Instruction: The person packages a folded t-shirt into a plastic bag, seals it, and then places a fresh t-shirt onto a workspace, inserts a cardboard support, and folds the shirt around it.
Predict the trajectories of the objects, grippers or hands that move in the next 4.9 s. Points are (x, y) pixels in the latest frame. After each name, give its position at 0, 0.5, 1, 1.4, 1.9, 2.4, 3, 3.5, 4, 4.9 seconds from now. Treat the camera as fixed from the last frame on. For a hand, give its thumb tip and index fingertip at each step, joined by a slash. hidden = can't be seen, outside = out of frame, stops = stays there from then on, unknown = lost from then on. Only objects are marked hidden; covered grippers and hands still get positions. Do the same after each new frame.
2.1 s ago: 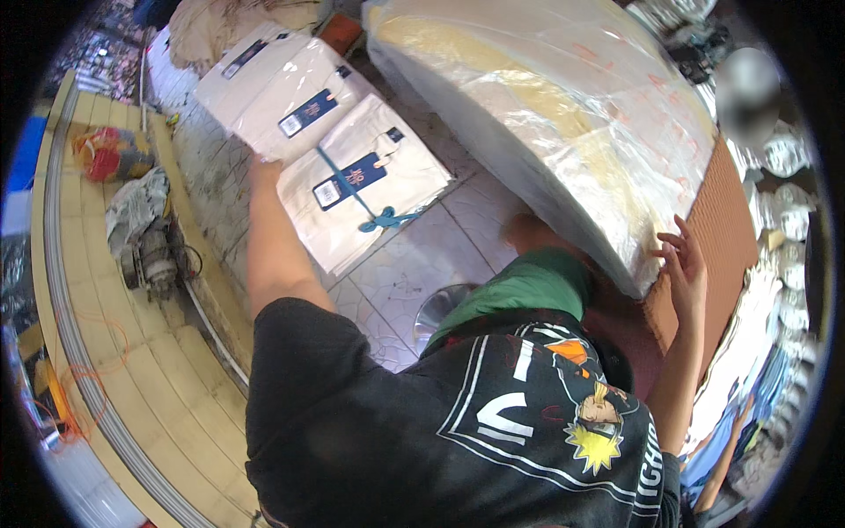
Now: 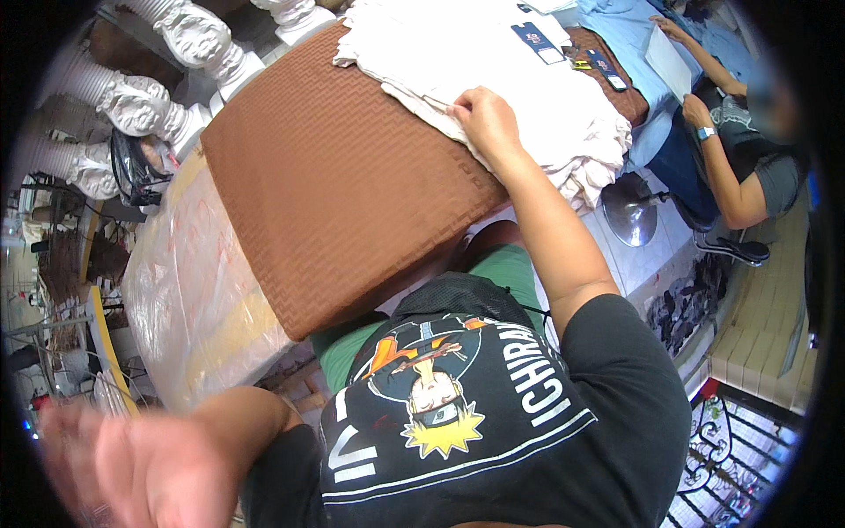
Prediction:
cream shirt with navy hang tag: (469, 59) (421, 85) (416, 169) (434, 161) (445, 85) (333, 218) (354, 218) (336, 220) (398, 125) (336, 151)
right hand: (451, 110)/(458, 110) (370, 166)/(376, 158) (443, 111)/(448, 93) (470, 103)/(480, 94) (521, 22)/(521, 4) (450, 1)/outside (419, 71)/(434, 63) (521, 28)/(509, 30) unknown

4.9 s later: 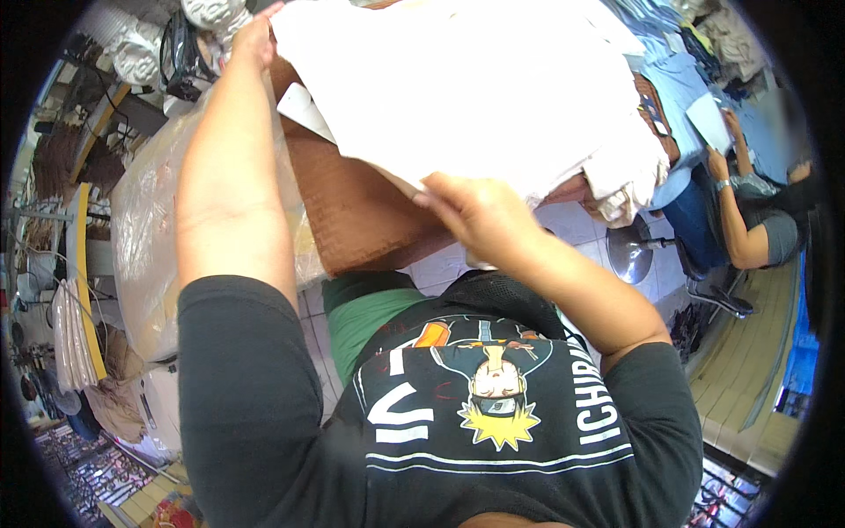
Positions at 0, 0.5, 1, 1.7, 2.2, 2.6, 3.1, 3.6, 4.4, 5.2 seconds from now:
cream shirt with navy hang tag: (442, 92) (389, 145) (425, 141) (465, 136) (412, 144) (414, 132) (398, 139) (383, 143) (372, 151) (357, 155)
left hand: (277, 8)/outside (203, 91)/(198, 85) (286, 266)/(242, 253) (208, 254)/(216, 249) (249, 287)/(241, 289) (341, 32)/(321, 23) (249, 10)/(246, 11) (212, 136)/(204, 140) (226, 203)/(210, 202) (245, 210)/(238, 205)
right hand: (425, 199)/(438, 195) (310, 259)/(291, 230) (590, 110)/(599, 109) (626, 139)/(624, 149) (633, 191)/(640, 200) (516, 30)/(525, 31) outside (573, 68)/(584, 60) (581, 119)/(595, 103) (298, 223)/(291, 214)

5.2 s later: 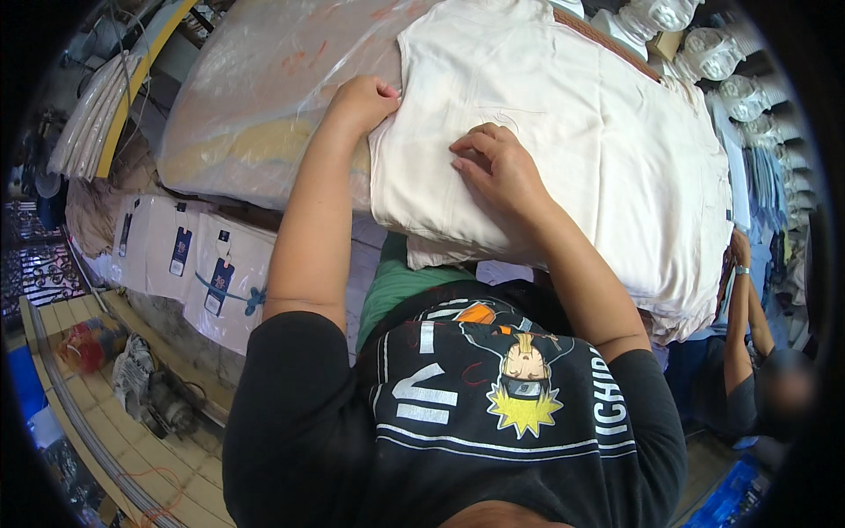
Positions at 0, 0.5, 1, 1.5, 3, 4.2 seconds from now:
cream shirt with navy hang tag: (548, 152) (559, 146) (561, 148) (551, 136) (538, 154) (580, 177)
left hand: (397, 107)/(388, 96) (401, 99)/(383, 93) (372, 98)/(338, 76) (362, 86)/(344, 64) (471, 71)/(473, 70) (355, 132)/(338, 129)
right hand: (462, 164)/(461, 151) (462, 167)/(460, 153) (454, 139)/(457, 125) (409, 75)/(425, 77) (517, 8)/(512, 17) (506, 204)/(505, 184)

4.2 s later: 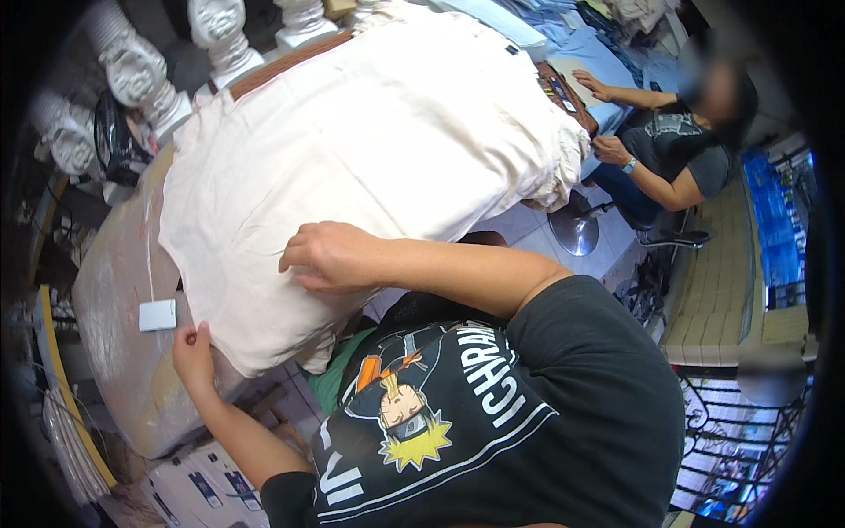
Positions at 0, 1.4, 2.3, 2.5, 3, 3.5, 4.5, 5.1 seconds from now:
cream shirt with navy hang tag: (343, 191) (366, 184) (366, 184) (366, 184) (366, 184) (400, 172) (400, 178) (335, 172)
left hand: (204, 323)/(196, 329) (379, 333)/(366, 325) (369, 408)/(358, 400) (522, 434)/(532, 380) outside/(700, 500) (528, 122)/(538, 112) (462, 150)/(466, 122) (308, 204)/(276, 186)
right hand: (303, 281)/(291, 269) (356, 250)/(344, 207) (372, 243)/(357, 206) (558, 336)/(523, 329) (719, 412)/(699, 420) (520, 138)/(531, 124) (552, 191)/(551, 191) (476, 138)/(478, 112)

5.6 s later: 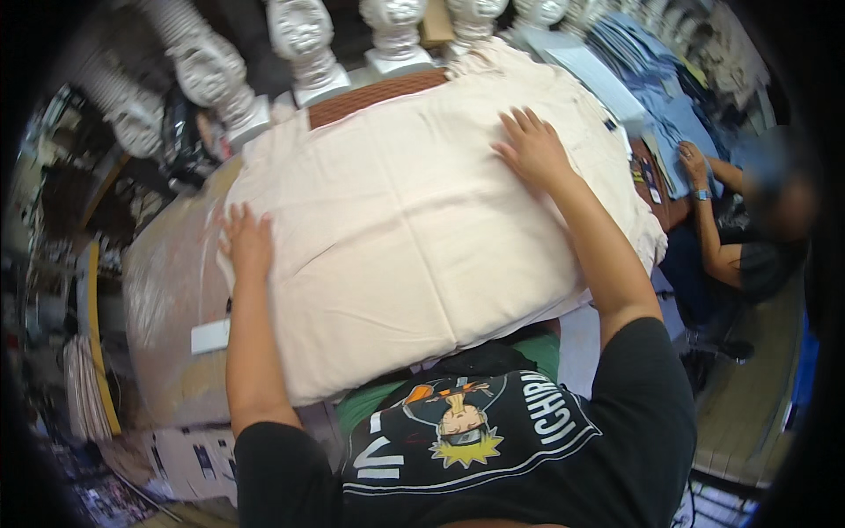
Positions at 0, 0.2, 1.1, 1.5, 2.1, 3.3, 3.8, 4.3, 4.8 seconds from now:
white cardboard support sheet: hidden hidden (602, 81) (599, 63) (405, 300) (326, 310) (326, 310) (333, 300) (341, 298)
clear plastic bag: hidden hidden (592, 73) (582, 55) (410, 256) (361, 298) (354, 308) (361, 301) (375, 296)
left hand: (270, 215)/(246, 202) (274, 210)/(251, 196) (264, 219)/(243, 205) (275, 195)/(258, 179) (369, 246)/(354, 237) (433, 314)/(423, 285) (411, 302)/(414, 283) (424, 317)/(417, 293) (431, 314)/(416, 275)
right hand: (494, 143)/(499, 112) (474, 120)/(483, 95) (617, 102)/(620, 108) (612, 81)/(611, 73) (491, 187)/(505, 159) (444, 267)/(433, 267) (420, 309)/(412, 287) (440, 343)/(434, 312) (458, 320)/(463, 309)

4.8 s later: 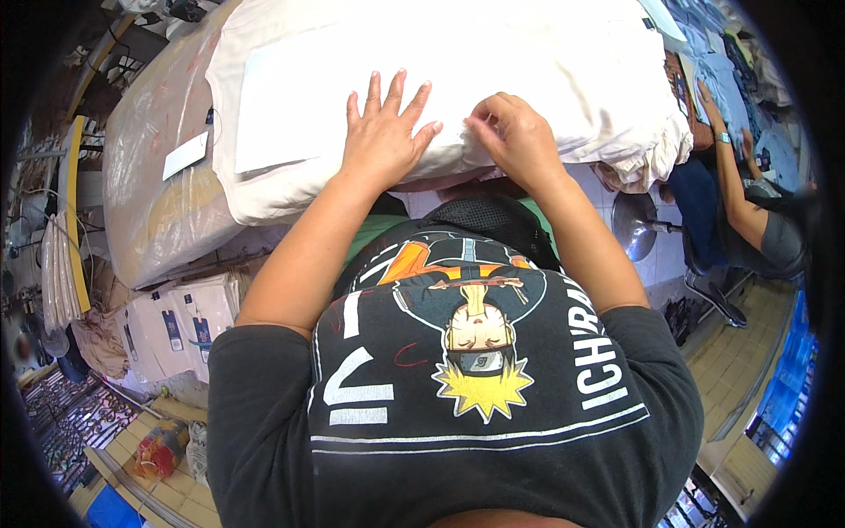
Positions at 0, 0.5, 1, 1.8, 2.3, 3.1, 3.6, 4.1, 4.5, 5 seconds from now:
white cardboard support sheet: (337, 98) (337, 96) (337, 95) (344, 97) (348, 99) (351, 99) (332, 92) (360, 70) (402, 46) (384, 53)
clear plastic bag: (376, 95) (378, 96) (373, 92) (375, 90) (454, 84) (467, 87) (395, 74) (390, 67) (141, 124) outside
right hand: (469, 129)/(476, 120) (487, 118)/(490, 118) (473, 103)/(489, 104) (431, 56)/(450, 25) (520, 40)/(530, 41) (517, 18)/(514, 16) (463, 54)/(454, 53) (481, 38)/(481, 46) (492, 28)/(495, 32) (433, 5)/outside

